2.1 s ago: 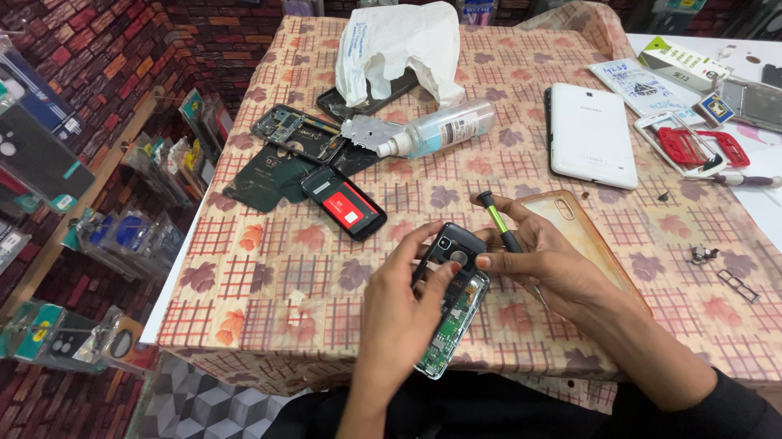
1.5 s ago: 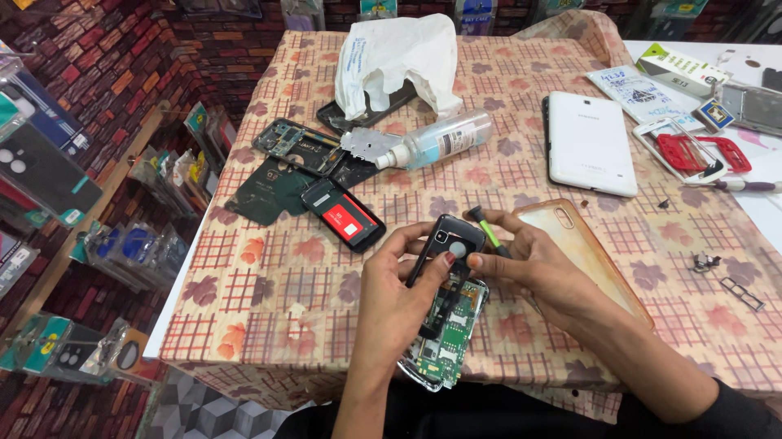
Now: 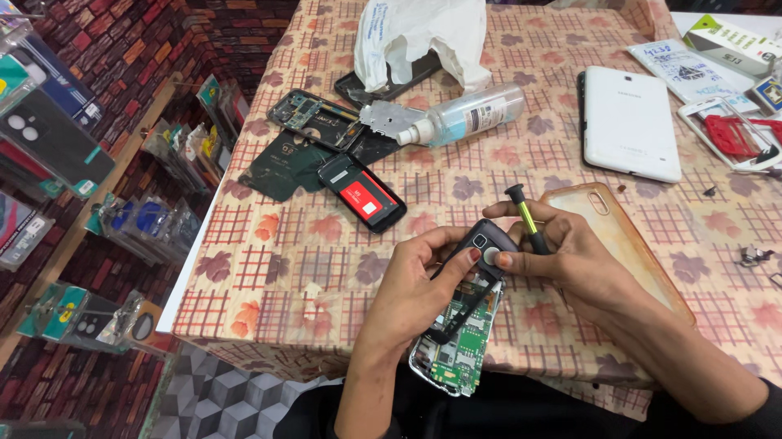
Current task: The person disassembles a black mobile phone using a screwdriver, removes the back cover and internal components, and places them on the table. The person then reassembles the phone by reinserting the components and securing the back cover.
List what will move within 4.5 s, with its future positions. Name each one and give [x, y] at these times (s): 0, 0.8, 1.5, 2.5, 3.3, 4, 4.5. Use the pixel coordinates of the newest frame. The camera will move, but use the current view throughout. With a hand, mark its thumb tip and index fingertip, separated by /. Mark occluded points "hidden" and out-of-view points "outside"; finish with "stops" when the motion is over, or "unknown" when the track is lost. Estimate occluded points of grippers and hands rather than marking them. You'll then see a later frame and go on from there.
black phone back housing: [469, 276] [481, 263] [472, 292] [471, 285] [491, 275] [486, 253] [490, 234]
green and black screwdriver: [530, 224] [538, 214] [534, 225] [537, 225] [601, 285] [575, 246] [590, 210]
silver phone front frame: [462, 344] [479, 328] stops
left hand: [476, 256]/[482, 246] [454, 291]/[452, 245] [454, 280]/[461, 269] [466, 280]/[453, 219] [464, 278]/[480, 271] [473, 276]/[468, 237] [459, 278]/[461, 240]
right hand: [499, 264]/[490, 217] [514, 228]/[494, 204] [498, 259]/[490, 233] [496, 258]/[488, 216] [512, 296]/[519, 270] [521, 247]/[518, 226] [552, 201]/[542, 185]

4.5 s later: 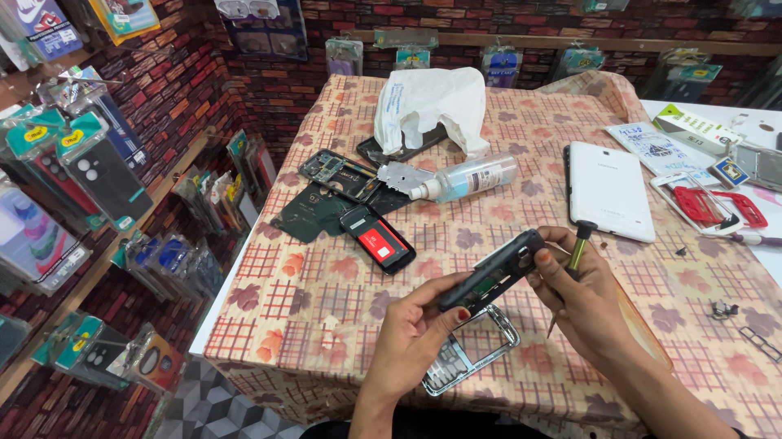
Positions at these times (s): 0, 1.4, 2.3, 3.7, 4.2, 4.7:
black phone back housing: [492, 276] [481, 315] [482, 322] [487, 304] [481, 298] [469, 302]
green and black screwdriver: [575, 259] [554, 268] [536, 275] [547, 269] [550, 271] [529, 291]
silver phone front frame: [469, 350] [480, 356] [455, 364] [491, 279] [484, 276] [474, 287]
left hand: [466, 312]/[468, 280] [459, 406]/[424, 326] [466, 377]/[436, 300] [460, 327]/[469, 285] [440, 321]/[453, 285] [430, 332]/[453, 289]
right hand: [543, 250]/[535, 236] [512, 289]/[508, 282] [511, 299]/[511, 286] [513, 287]/[505, 258] [514, 292]/[504, 259] [505, 311]/[492, 273]

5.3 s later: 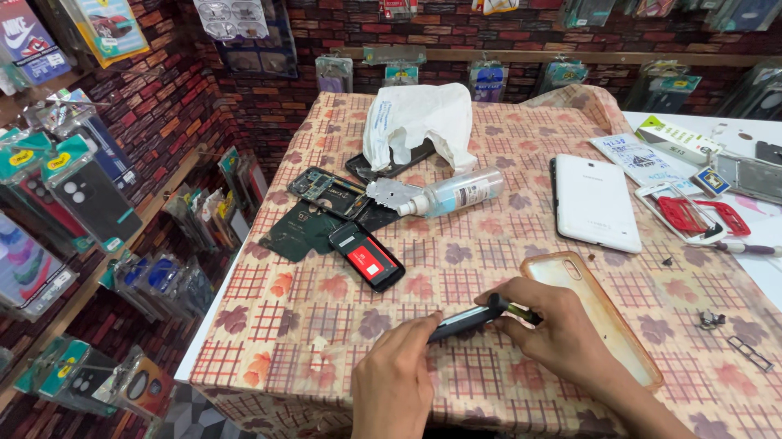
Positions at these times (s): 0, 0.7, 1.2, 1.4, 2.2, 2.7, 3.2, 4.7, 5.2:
black phone back housing: [462, 324] [452, 331] [452, 326] [482, 322] [493, 331] [492, 325] [490, 315] [496, 323] [501, 331]
green and black screwdriver: [517, 311] [515, 315] [532, 297] [554, 277] [534, 285] [537, 284] [538, 289] [540, 286] [528, 286]
silver phone front frame: [459, 316] [449, 322] [449, 309] hidden hidden hidden hidden [478, 316] [485, 323]
left hand: [418, 349]/[434, 315] [443, 352]/[438, 317] [426, 333]/[427, 313] [457, 336]/[455, 307] [479, 344]/[480, 321] [478, 341]/[478, 309] [469, 331]/[469, 303] [489, 338]/[476, 299] [484, 340]/[482, 305]
right hand: [499, 325]/[487, 298] [502, 324]/[486, 299] [497, 320]/[484, 286] [514, 287]/[506, 267] [502, 293]/[490, 273] [510, 290]/[494, 281] [513, 294]/[496, 273] [521, 289]/[499, 286] [517, 279]/[491, 273]

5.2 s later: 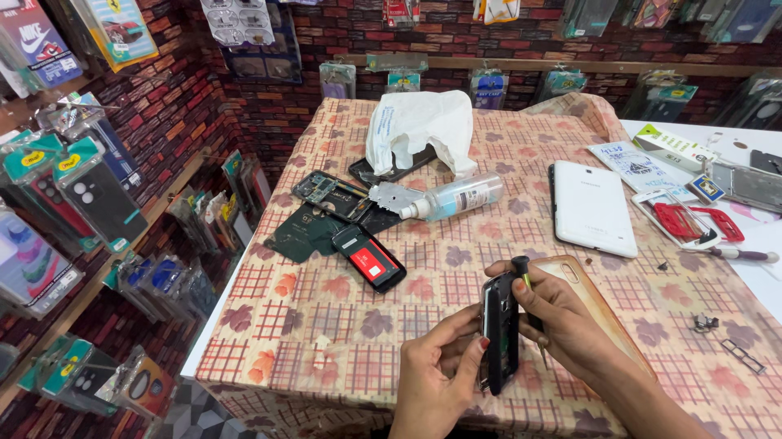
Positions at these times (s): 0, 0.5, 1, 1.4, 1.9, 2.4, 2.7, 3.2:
black phone back housing: [501, 332] [501, 331] [507, 317] [496, 313] [489, 314] [489, 306] [498, 304] [495, 297]
silver phone front frame: [485, 324] [483, 322] [492, 348] [499, 371] [494, 370] [491, 361] [471, 301] [470, 294]
left hand: [484, 340]/[482, 306] [480, 345]/[478, 308] [504, 368]/[477, 293] [490, 351]/[464, 294] [498, 392]/[453, 288] [488, 366]/[461, 290] [479, 347]/[466, 292] [466, 340]/[458, 288]
right hand: [517, 281]/[491, 275] [514, 286]/[493, 275] [512, 281]/[506, 262] [509, 282]/[493, 257] [502, 288]/[494, 255] [510, 279]/[497, 255] [509, 283]/[501, 258] [510, 280]/[509, 249]

